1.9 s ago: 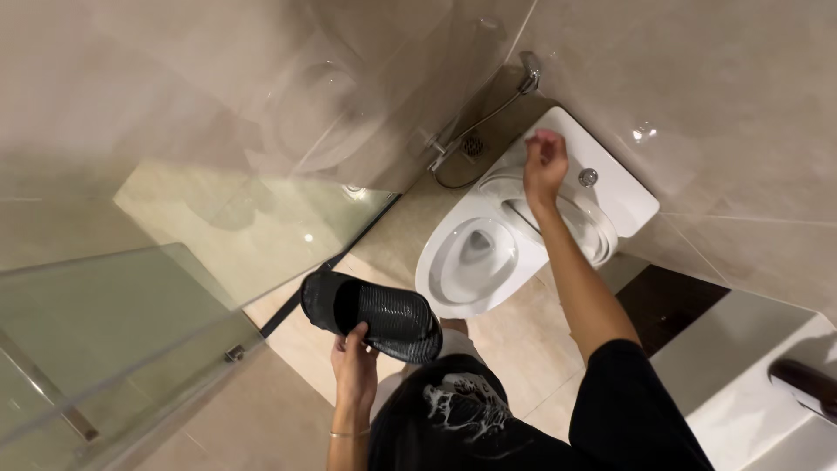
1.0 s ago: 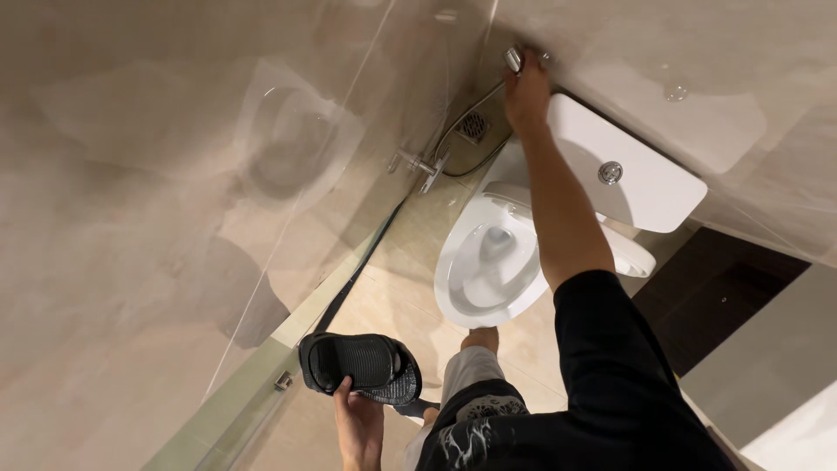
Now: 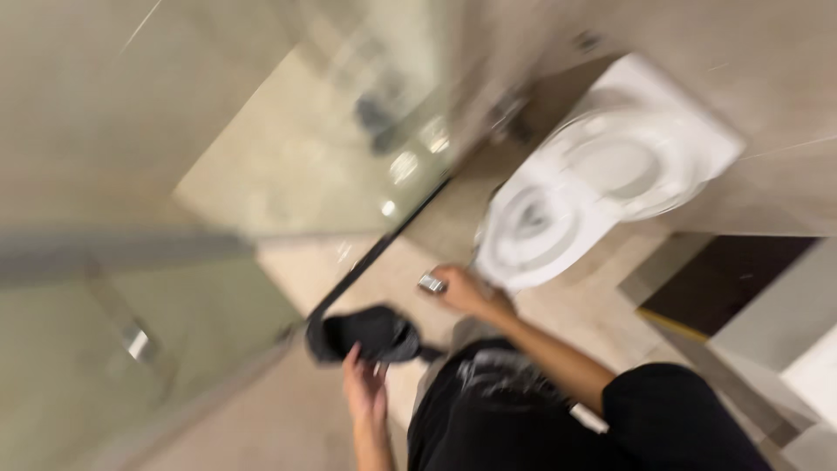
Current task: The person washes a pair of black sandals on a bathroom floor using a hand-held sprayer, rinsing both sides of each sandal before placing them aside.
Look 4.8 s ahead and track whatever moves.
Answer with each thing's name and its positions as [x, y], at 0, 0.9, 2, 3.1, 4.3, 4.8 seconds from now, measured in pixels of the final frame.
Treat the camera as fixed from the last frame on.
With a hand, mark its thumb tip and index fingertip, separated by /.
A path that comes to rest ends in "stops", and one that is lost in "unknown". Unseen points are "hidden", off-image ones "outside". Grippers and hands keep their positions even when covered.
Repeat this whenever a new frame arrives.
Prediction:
black slide sandal: [390, 344] [329, 254] [319, 167] [319, 142] stops
black slide sandal: [356, 334] [292, 258] [282, 183] stops
chrome hand-held sprayer: [434, 284] [389, 193] [321, 171] [326, 149] [323, 151] [331, 149]
left hand: [353, 347]/[357, 337] [296, 237]/[277, 261] [311, 169]/[306, 160] [324, 148]/[300, 131] [322, 139]/[309, 130] [318, 150]/[306, 134]
right hand: [420, 289]/[430, 284] [382, 209]/[402, 215] [322, 179]/[330, 184] [327, 158]/[337, 165] stops

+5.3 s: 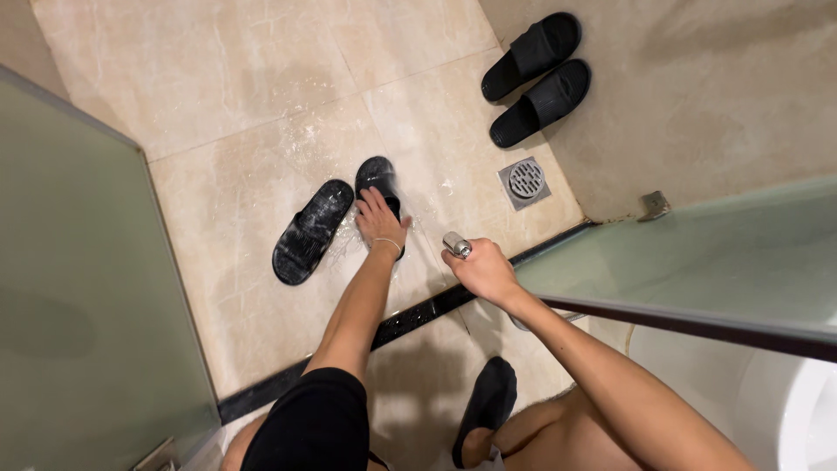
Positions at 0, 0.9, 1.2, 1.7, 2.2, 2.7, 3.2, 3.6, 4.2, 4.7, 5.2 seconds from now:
black slide sandal: [381, 199] [396, 177] [380, 171] [386, 184] [403, 192] [413, 198] [404, 204] [407, 188] [404, 204] [406, 231] [401, 244]
chrome hand-held sprayer: [458, 246] [462, 255] [436, 266] [431, 267] [442, 252] [465, 235] [458, 246] [451, 252] [469, 237] stops
left hand: [406, 222]/[371, 187] [382, 168]/[407, 181] [367, 163]/[395, 172] [400, 186]/[395, 175] [410, 202]/[406, 189] [412, 198]/[407, 192] [413, 201]/[409, 193] [418, 206]/[410, 193] [416, 230]/[393, 199] [413, 250]/[403, 217] [359, 228]/[354, 196]
right hand: [445, 255]/[460, 269] [446, 274]/[459, 278] [427, 284]/[441, 289] [422, 279]/[436, 285] [432, 263]/[445, 271] [448, 247]/[456, 253] [448, 259]/[458, 264] [441, 263]/[449, 262] [453, 250]/[465, 256] stops

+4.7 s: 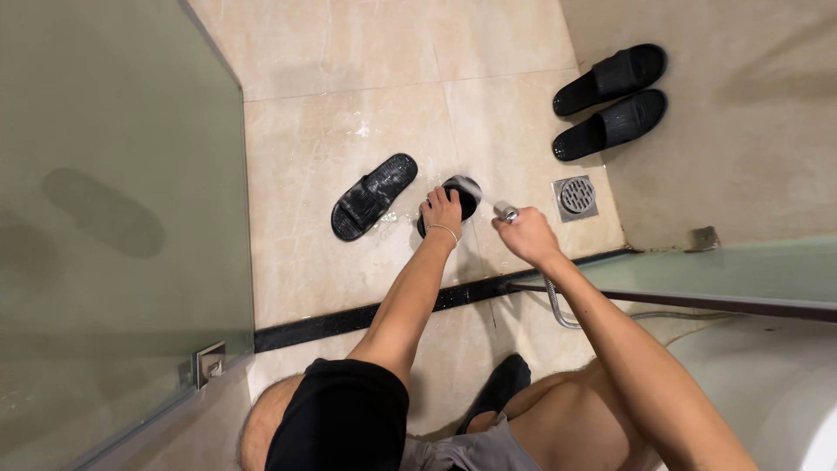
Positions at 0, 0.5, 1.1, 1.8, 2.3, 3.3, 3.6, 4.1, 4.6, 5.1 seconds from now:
black slide sandal: [374, 196] [373, 192] [379, 208] [357, 210] stops
chrome hand-held sprayer: [506, 212] [510, 214] [503, 208] [506, 205] [485, 208] [491, 206] [496, 219] [466, 206] [486, 228] [491, 233]
left hand: [450, 227]/[448, 195] [407, 197]/[410, 166] [369, 222]/[369, 192] [384, 176]/[382, 155] [387, 160]/[386, 158] [382, 152]/[382, 155] [436, 149]/[437, 153] [662, 335]/[658, 327] [827, 380]/[817, 374] [726, 331]/[732, 335]
right hand: [495, 225]/[505, 233] [497, 221]/[508, 232] [491, 215]/[502, 228] [490, 206]/[502, 223] [467, 209]/[480, 227] [475, 207]/[486, 226] [480, 219]/[492, 236] [495, 239]/[493, 248] [488, 257]/[483, 261] [493, 252]/[482, 257]

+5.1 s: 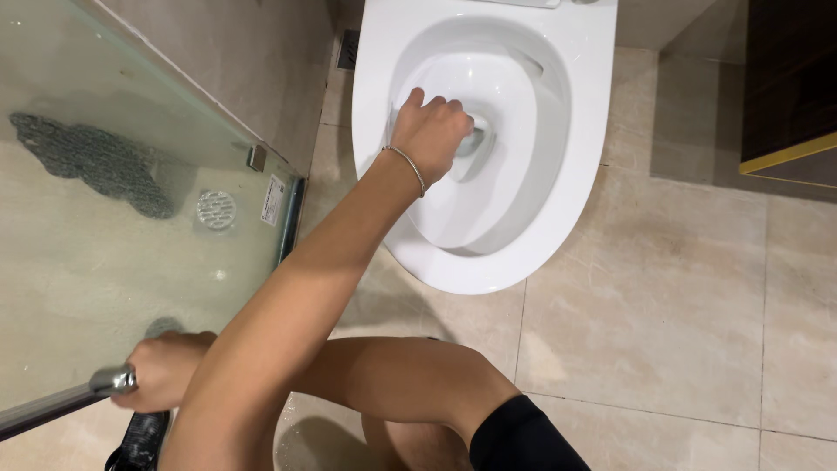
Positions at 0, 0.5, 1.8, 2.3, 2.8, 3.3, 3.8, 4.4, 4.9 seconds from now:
chrome hand-held sprayer: [115, 381] [129, 331] [125, 352] [118, 358] [110, 363] [117, 340] [399, 266] [470, 233] [475, 235]
left hand: [444, 148]/[456, 142] [448, 149]/[489, 139] [419, 147]/[444, 151] [453, 141]/[429, 145] [431, 163]/[445, 148] [448, 114]/[482, 126] [468, 42]/[447, 80] [476, 116]/[448, 153] [473, 159]/[447, 178]
right hand: [132, 394]/[160, 386] [129, 356]/[158, 359] [127, 376]/[158, 381] [123, 383]/[156, 383] [114, 387]/[151, 390] [114, 361]/[145, 367] [371, 258]/[362, 267] [449, 211]/[447, 237] [456, 213]/[452, 238]

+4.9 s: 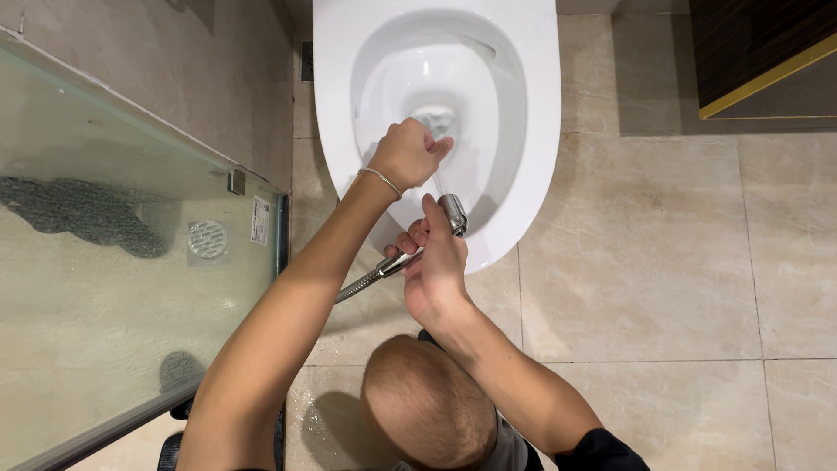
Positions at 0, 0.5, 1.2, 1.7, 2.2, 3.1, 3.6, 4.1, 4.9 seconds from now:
black slide sandal: hidden hidden hidden hidden hidden [175, 415] [188, 398] [186, 375] [62, 393]
chrome hand-held sprayer: [451, 218] [445, 232] [449, 240] [457, 244] [442, 251] [255, 418] [224, 363] [187, 369] [151, 389]
left hand: [448, 141]/[426, 164] [419, 67]/[412, 121] [444, 146]/[438, 119] [404, 181]/[447, 144] [399, 175]/[423, 144] [219, 354]/[224, 344] [228, 403]/[171, 373] [221, 376]/[192, 366] [90, 363]/[134, 343]
right hand: [429, 198]/[428, 224] [424, 213]/[426, 245] [427, 221]/[428, 254] [436, 224]/[436, 257] [416, 233]/[419, 269] [262, 438]/[282, 426] [227, 373]/[243, 366] [180, 386]/[205, 375] [146, 408]/[176, 393]

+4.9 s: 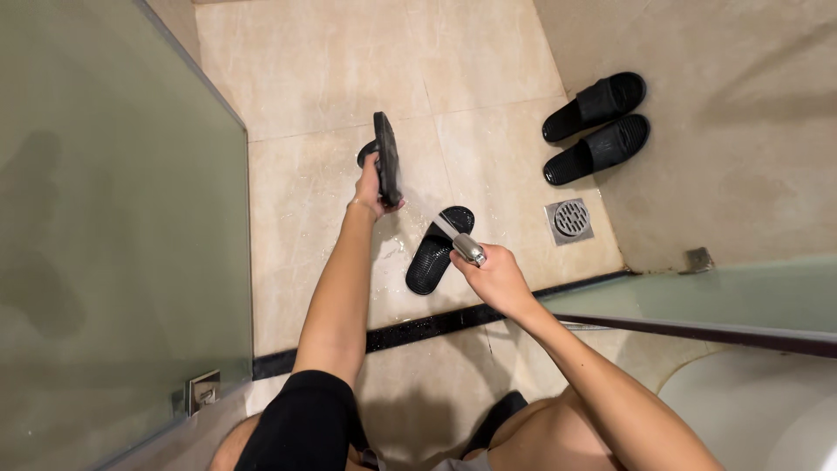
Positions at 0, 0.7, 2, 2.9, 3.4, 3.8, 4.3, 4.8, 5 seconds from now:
black slide sandal: [383, 158] [369, 165] [401, 164] [406, 157] [404, 159] [398, 161] [390, 182] [390, 196] [399, 194]
chrome hand-held sprayer: [469, 250] [432, 275] [464, 245] [471, 235] [474, 229] [467, 236] [464, 243] [461, 245] [455, 252]
left hand: [377, 150]/[394, 169] [374, 150]/[362, 172] [404, 145]/[398, 172] [415, 179]/[394, 141] [410, 184]/[399, 140] [408, 184]/[390, 144] [393, 207]/[380, 166] [388, 179]/[381, 166] [397, 179]/[389, 163]
right hand: [453, 254]/[473, 270] [438, 290]/[444, 291] [447, 249]/[456, 260] [458, 242]/[470, 256] [459, 235]/[472, 249] [453, 242]/[470, 258] [450, 253]/[465, 262] [448, 257]/[463, 266] [443, 261]/[457, 270]

